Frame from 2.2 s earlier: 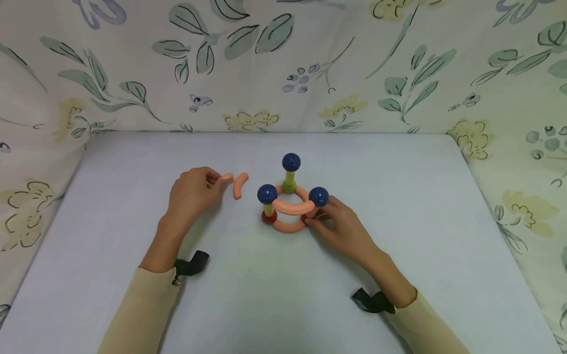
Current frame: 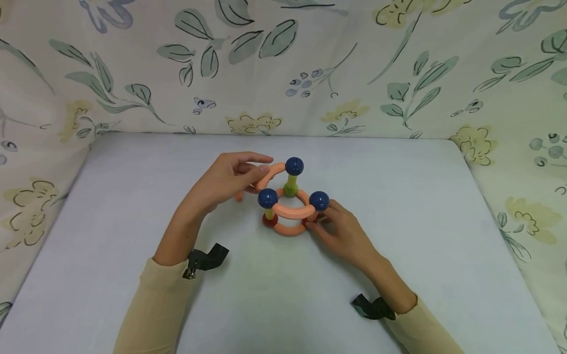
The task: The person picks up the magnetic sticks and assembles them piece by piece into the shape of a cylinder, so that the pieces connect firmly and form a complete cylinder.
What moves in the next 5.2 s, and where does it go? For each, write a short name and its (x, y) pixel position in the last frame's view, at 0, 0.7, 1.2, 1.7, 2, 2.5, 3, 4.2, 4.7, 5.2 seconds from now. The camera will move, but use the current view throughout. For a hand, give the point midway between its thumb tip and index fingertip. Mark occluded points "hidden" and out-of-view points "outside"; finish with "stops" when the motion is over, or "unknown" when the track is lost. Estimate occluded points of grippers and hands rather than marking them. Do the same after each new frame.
curved orange magnetic stick: (270, 172) (273, 171) (273, 171) (273, 171) (273, 171) (270, 178) (267, 178) (281, 196) stops
left hand: (269, 166) (272, 167) (267, 169) (282, 188) (281, 192) stops
right hand: (307, 222) (307, 221) (307, 221) (307, 222) (306, 221) (308, 218) (310, 206) (320, 192) (323, 196) (297, 231)

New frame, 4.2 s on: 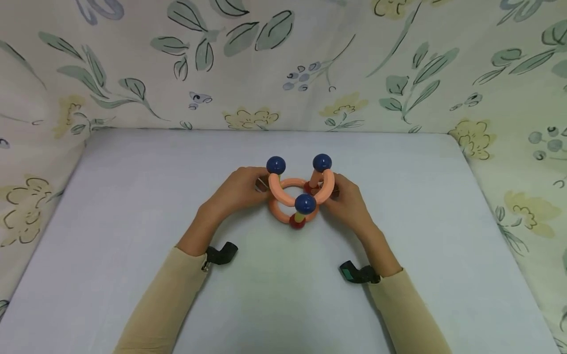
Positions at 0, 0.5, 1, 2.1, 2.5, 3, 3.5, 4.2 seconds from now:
magnetic stick and ball structure: (299, 192) (299, 192) (299, 192) (303, 185) (305, 184) stops
curved orange magnetic stick: (279, 193) (280, 193) (280, 194) (295, 195) (303, 195) (307, 196) (313, 195) (315, 194)
left hand: (275, 189) (275, 189) (275, 189) (277, 195) (280, 202) (282, 206) stops
right hand: (318, 188) (321, 192) (295, 227) (306, 206) (314, 208) (318, 204) (320, 202) (321, 200)

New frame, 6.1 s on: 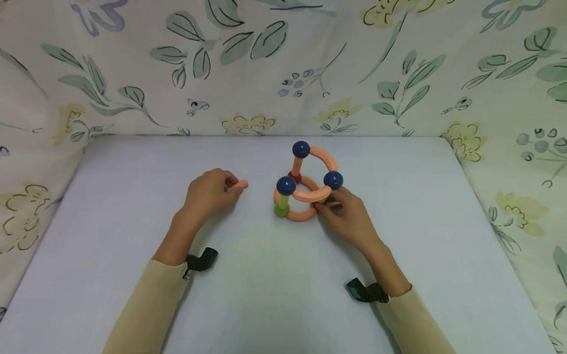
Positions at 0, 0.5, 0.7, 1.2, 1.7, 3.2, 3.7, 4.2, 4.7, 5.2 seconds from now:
curved orange magnetic stick: (311, 197) (311, 197) (311, 197) (311, 197) (311, 197) (311, 197) (311, 197) (311, 197) (305, 199) (295, 200)
curved orange magnetic stick: (237, 186) (241, 188) (242, 190) (243, 186) (252, 176) (279, 160) (283, 161) (282, 161) (278, 162) (273, 161)
left hand: (239, 186) (243, 188) (245, 189) (246, 186) (253, 174) (280, 155) (281, 156) (275, 198) (280, 210) (276, 206)

